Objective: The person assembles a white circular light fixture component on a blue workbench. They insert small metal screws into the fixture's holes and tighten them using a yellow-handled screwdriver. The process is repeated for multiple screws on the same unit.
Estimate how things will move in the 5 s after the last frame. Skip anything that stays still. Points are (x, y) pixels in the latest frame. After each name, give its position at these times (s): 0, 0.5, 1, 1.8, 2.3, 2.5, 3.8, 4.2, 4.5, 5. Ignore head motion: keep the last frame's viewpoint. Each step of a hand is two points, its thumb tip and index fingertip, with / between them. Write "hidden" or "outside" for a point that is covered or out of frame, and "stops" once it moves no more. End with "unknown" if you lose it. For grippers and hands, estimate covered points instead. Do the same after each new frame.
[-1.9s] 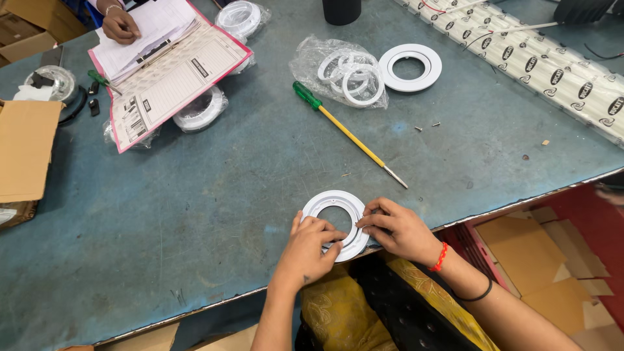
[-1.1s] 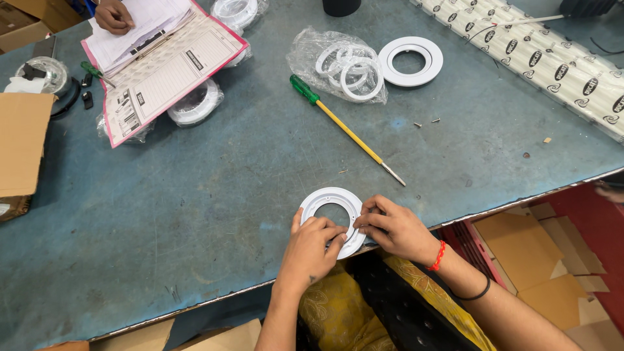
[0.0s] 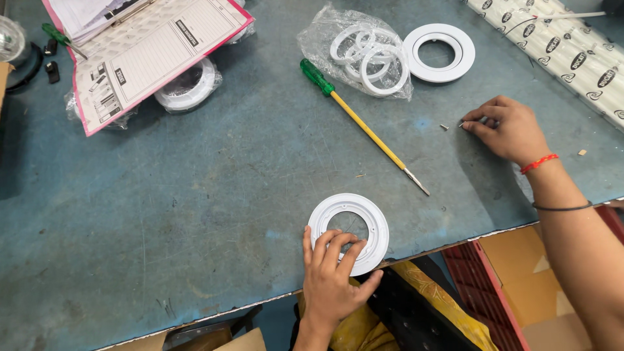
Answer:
small metal screw: (460, 125) (485, 133) (485, 154) hidden hidden hidden hidden hidden hidden hidden
left hand: (378, 272)/(364, 245) (291, 264)/(276, 233) (328, 255)/(312, 228) (370, 274)/(320, 225) (371, 273)/(317, 227) (372, 272)/(319, 227) (356, 274)/(350, 247) (359, 269)/(348, 248) (350, 257)/(351, 254) (367, 247)/(367, 239)
right hand: (468, 127)/(466, 119) (488, 134)/(492, 136) (490, 156)/(487, 151) (371, 245)/(371, 238) (342, 225)/(343, 221) (367, 239)/(358, 234) (388, 253)/(377, 231) (407, 218)/(395, 207) (430, 244)/(419, 238) (405, 256)/(397, 245)

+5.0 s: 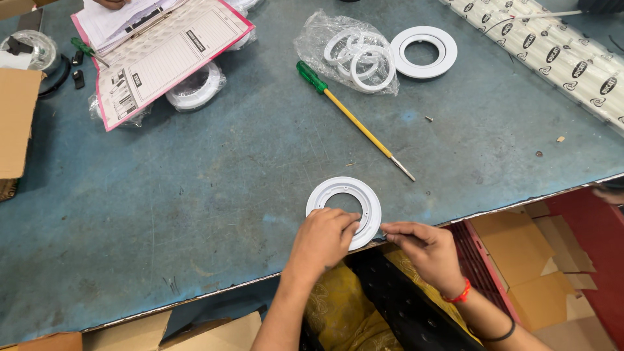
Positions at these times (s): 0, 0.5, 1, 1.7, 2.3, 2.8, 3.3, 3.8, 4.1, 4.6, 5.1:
right hand: (394, 237)/(387, 227) (378, 245)/(382, 238) (373, 242)/(387, 240) (372, 241)/(380, 235) (373, 241)/(391, 246) (369, 242)/(375, 233) stops

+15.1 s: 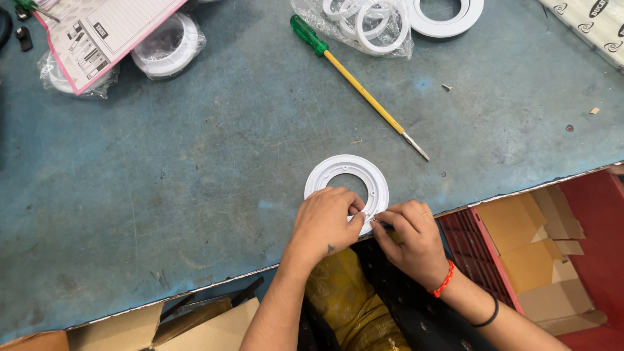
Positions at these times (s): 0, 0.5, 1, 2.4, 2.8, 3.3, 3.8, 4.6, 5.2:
long yellow screwdriver with green handle: (357, 86) (357, 86) (357, 86) (340, 82) (400, 84) (552, 170) (473, 247) (445, 259) (446, 262)
left hand: (361, 216)/(358, 210) (360, 215)/(358, 210) (362, 215)/(358, 210) (359, 217)/(353, 212) (369, 234)/(357, 209) (365, 224)/(357, 209) stops
right hand: (373, 224)/(380, 217) (374, 223)/(380, 216) (375, 224)/(382, 215) (303, 46)/(318, 37) (351, 43)/(348, 24) outside (507, 302)/(514, 281) (498, 312)/(501, 290) (499, 316)/(502, 293)

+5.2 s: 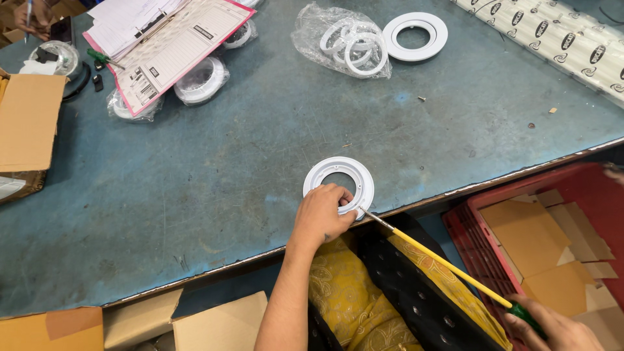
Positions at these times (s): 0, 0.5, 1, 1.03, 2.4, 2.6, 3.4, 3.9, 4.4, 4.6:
long yellow screwdriver with green handle: (453, 269) (454, 270) (454, 269) (454, 269) (466, 277) (465, 277) (465, 273) (465, 278) (466, 276) (462, 280)
right hand: (512, 322)/(515, 300) (510, 322)/(515, 300) (510, 322)/(513, 297) (509, 322)/(513, 297) (529, 335)/(526, 304) (524, 335)/(522, 305) (536, 321)/(527, 299) (538, 329)/(529, 310) (533, 323)/(536, 309) (534, 341)/(533, 325)

